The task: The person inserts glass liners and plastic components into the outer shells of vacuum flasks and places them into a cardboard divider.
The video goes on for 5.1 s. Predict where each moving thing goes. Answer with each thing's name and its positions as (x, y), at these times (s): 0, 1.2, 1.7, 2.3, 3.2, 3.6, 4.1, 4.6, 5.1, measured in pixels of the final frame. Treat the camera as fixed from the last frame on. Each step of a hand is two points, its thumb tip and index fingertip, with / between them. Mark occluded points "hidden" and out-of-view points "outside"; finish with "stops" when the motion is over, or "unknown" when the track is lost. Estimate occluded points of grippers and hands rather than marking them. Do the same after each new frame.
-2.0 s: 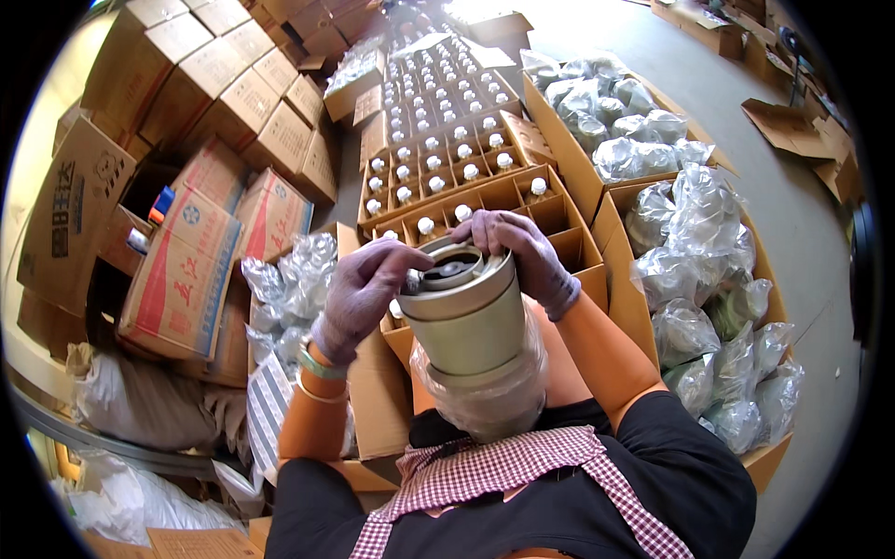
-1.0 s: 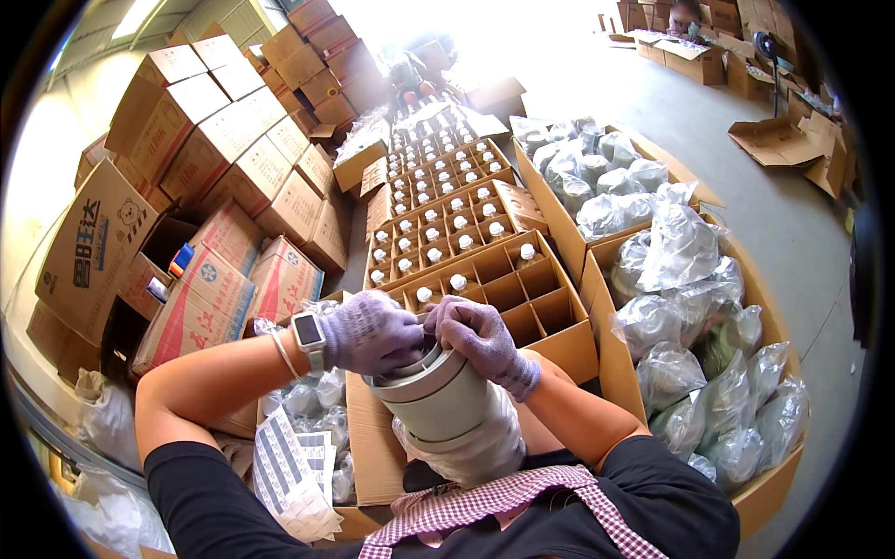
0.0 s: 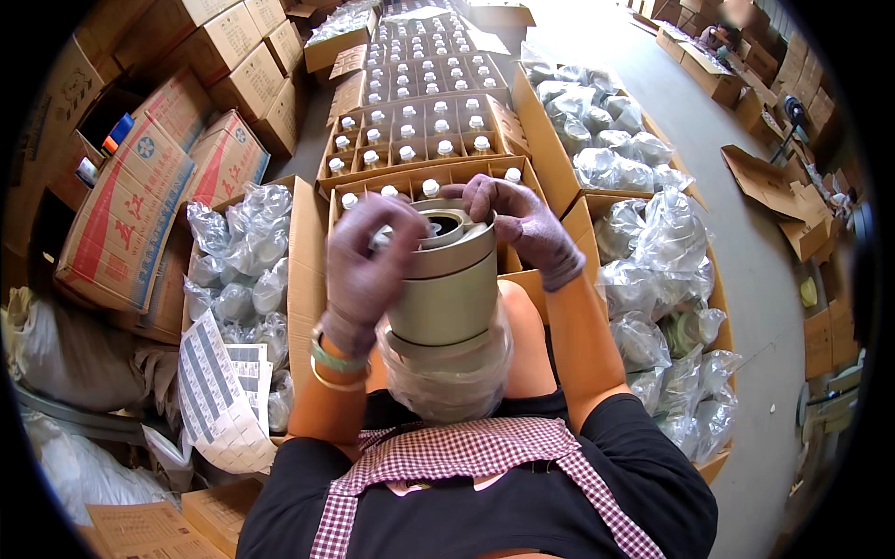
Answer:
green vacuum flask with beige base: (443, 305) (453, 313) (437, 302) (445, 305) (458, 306) (549, 383) (516, 374) (440, 444) (363, 410)
clear plastic bag: (445, 375) (454, 379) (442, 372) (442, 373) (448, 369) (466, 412) (466, 433) (434, 402) (350, 413)
left hand: (408, 211)/(413, 234) (443, 253)/(434, 250) (367, 199)/(403, 214) (462, 290)/(439, 230) (401, 219)/(427, 242) (520, 333)/(534, 333) (461, 379)/(454, 363) (281, 413)/(272, 404) (253, 394)/(250, 376)
right hand: (493, 231)/(483, 216) (471, 197)/(469, 226) (458, 214)/(445, 214) (476, 232)/(457, 229) (513, 232)/(505, 246) (620, 389)/(629, 345) (664, 279)/(650, 247) (590, 315)/(565, 305) (511, 321)/(516, 277)

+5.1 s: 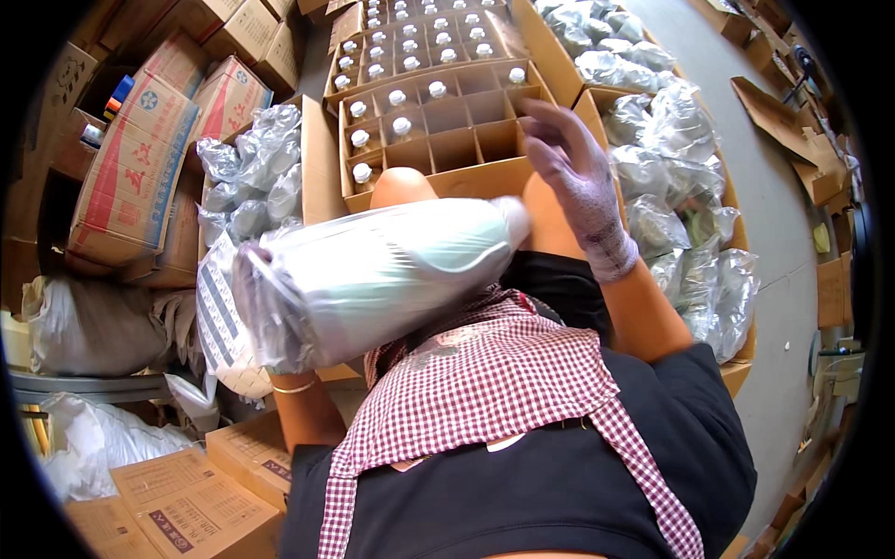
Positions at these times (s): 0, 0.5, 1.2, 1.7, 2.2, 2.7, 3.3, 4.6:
green vacuum flask with beige base: (385, 273) (390, 234) (746, 229) (709, 197) (695, 210) (679, 214) (755, 245) (718, 216)
clear plastic bag: (371, 277) (390, 234) (750, 225) (715, 191) (699, 205) (682, 209) (755, 245) (722, 212)
left hand: (271, 260)/(269, 247) (261, 281)/(258, 274) (446, 144)/(462, 150) (399, 162)/(415, 164) (403, 163)/(423, 163) (352, 191)/(372, 185) (338, 191)/(362, 188) (332, 195)/(358, 189)
right hand: (527, 143)/(528, 113) (448, 263)/(433, 252) (721, 268)/(730, 267) (706, 246)/(708, 257) (665, 240)/(670, 250) (650, 241)/(653, 247) (780, 275)/(767, 272) (697, 231)/(701, 245)

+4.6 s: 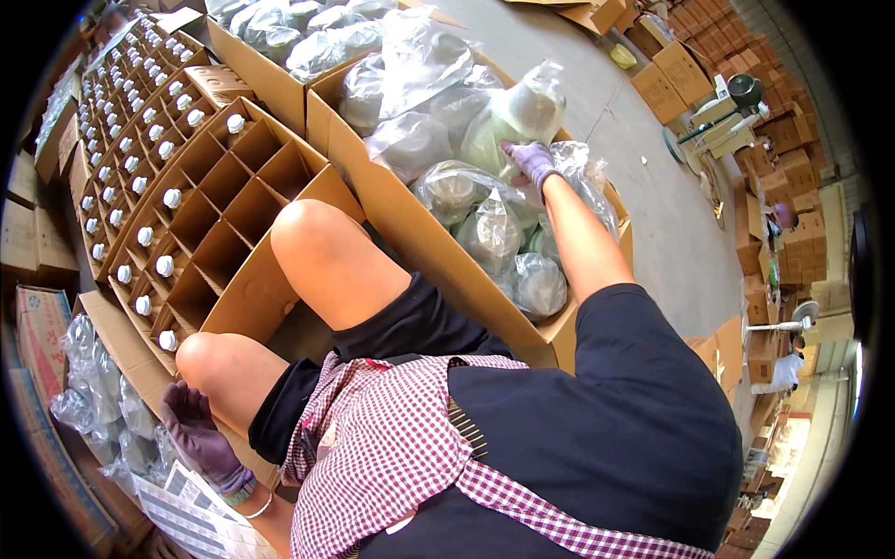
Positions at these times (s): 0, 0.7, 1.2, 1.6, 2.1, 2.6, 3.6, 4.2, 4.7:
green vacuum flask with beige base: (515, 126) (488, 152) (488, 152) (488, 152) (488, 152) (488, 152) hidden hidden hidden
green vacuum flask shell: (521, 128) (521, 128) (522, 143) (530, 153) (531, 121) (561, 67) (225, 331) (252, 358) (204, 337)
beige plastic flask base: hidden hidden hidden hidden hidden (436, 50) (153, 263) (120, 271) (144, 287)
clear plastic bag: (517, 120) (489, 150) (489, 150) (489, 150) (489, 150) (489, 150) hidden hidden hidden
clear plastic bag: (521, 124) (521, 124) (522, 142) (530, 152) (550, 106) (542, 66) (206, 316) (285, 383) (269, 378)
left hand: (164, 410)/(174, 385) (162, 377)/(170, 357) (143, 353)/(159, 335) (169, 316)/(187, 310) (155, 360)/(170, 344) (187, 344)/(199, 322) (284, 384)/(175, 364) (310, 443)/(278, 413) (146, 399)/(135, 329)
right hand: (499, 148)/(510, 156) (488, 197)/(497, 204) (485, 131)/(487, 127) (489, 138)/(490, 131) (517, 105)/(491, 79) (666, 56)/(649, 2) (296, 369)/(253, 274) (149, 374)/(120, 324) (164, 266)/(138, 244)

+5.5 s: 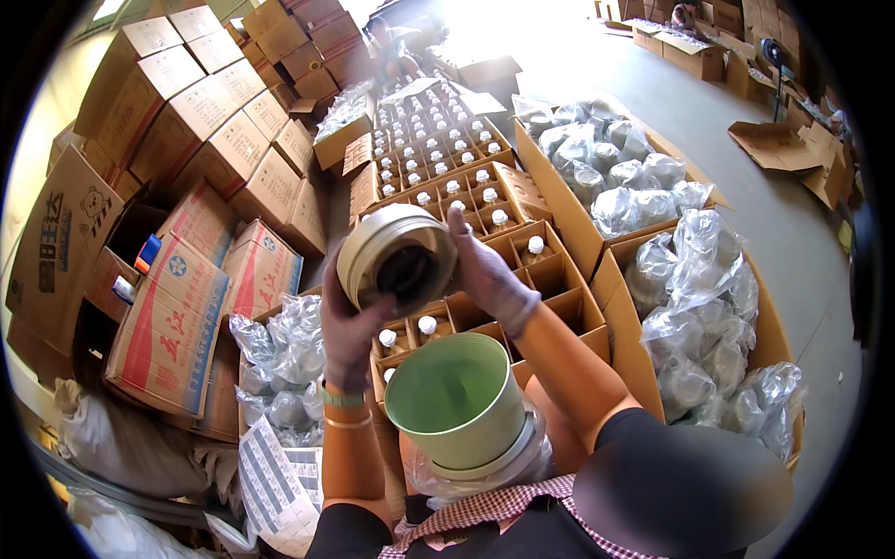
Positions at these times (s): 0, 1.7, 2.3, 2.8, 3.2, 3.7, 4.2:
green vacuum flask shell: (461, 412) (461, 412) (461, 412) (461, 412) (467, 424) (475, 421) (476, 431)
beige plastic flask base: (399, 261) (268, 309) (379, 365) (268, 368) (356, 453) (359, 466) (370, 462)
silvered glass liner: (536, 247) (536, 247) (537, 251) (368, 200) (420, 339) (426, 382) (444, 406)
left hand: (387, 296)/(353, 244) (300, 341)/(293, 312) (363, 327)/(388, 330) (302, 320)/(301, 270) (351, 397)/(355, 358) (378, 428)/(402, 400) (386, 433)/(410, 408)
right hand: (456, 209)/(412, 239) (415, 290)/(407, 297) (528, 255)/(531, 241) (480, 234)/(496, 171) (477, 380)/(464, 269) (444, 402)/(419, 365) (474, 415)/(432, 383)

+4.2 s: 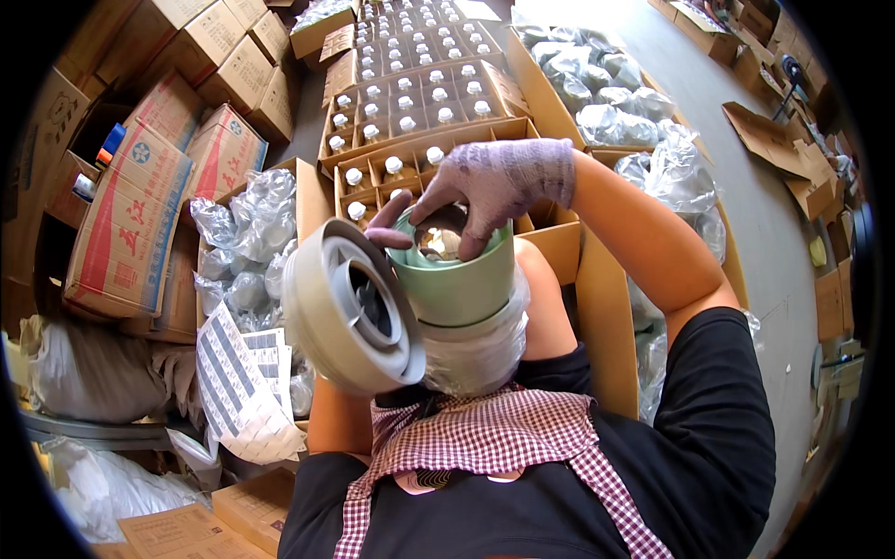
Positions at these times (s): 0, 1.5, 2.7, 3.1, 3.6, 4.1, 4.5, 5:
green vacuum flask shell: (459, 291) (460, 285) (454, 280) (453, 285) (450, 276) (461, 285) (460, 270) (459, 282)
beige plastic flask base: (355, 305) (450, 201) (445, 198) (440, 213) (441, 201) (451, 215) (459, 193) (454, 204)
left hand: (378, 266)/(403, 242) (427, 261)/(414, 207) (412, 233)/(414, 189) (413, 258)/(414, 219) (386, 222)/(411, 203) (444, 246)/(431, 220) (380, 194)/(421, 199) (419, 201)/(429, 207)
right hand: (467, 261)/(420, 230) (512, 241)/(486, 184) (518, 166)/(462, 165) (525, 192)/(459, 187) (494, 182)/(448, 168) (499, 176)/(481, 212) (515, 154)/(494, 173) (503, 169)/(482, 194)

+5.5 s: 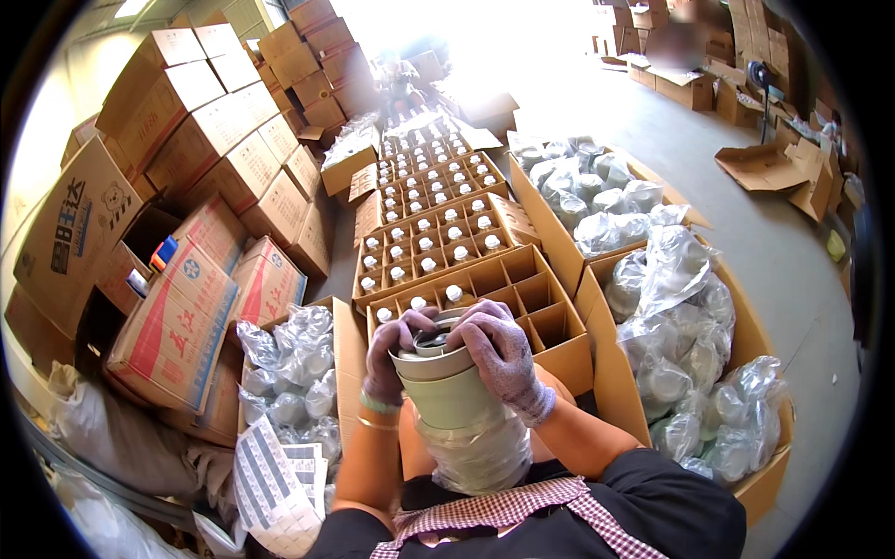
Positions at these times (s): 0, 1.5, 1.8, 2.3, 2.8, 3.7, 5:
green vacuum flask shell: (459, 402) (462, 419) (457, 426) (458, 423) (466, 427) (456, 384) (475, 401)
beige plastic flask base: (441, 347) (436, 374) (430, 378) (430, 375) (439, 384) (437, 325) (455, 350)
left hand: (391, 325)/(413, 345) (421, 373)/(433, 357) (427, 368)/(403, 366) (408, 370)/(436, 349) (427, 392)/(435, 364) (387, 306)/(418, 324) (436, 363)/(439, 359)
right hand: (470, 326)/(460, 340) (449, 388)/(468, 373) (434, 377)/(454, 367) (440, 390)/(460, 375) (478, 367)/(479, 366) (443, 338)/(447, 324) (497, 317)/(472, 336)

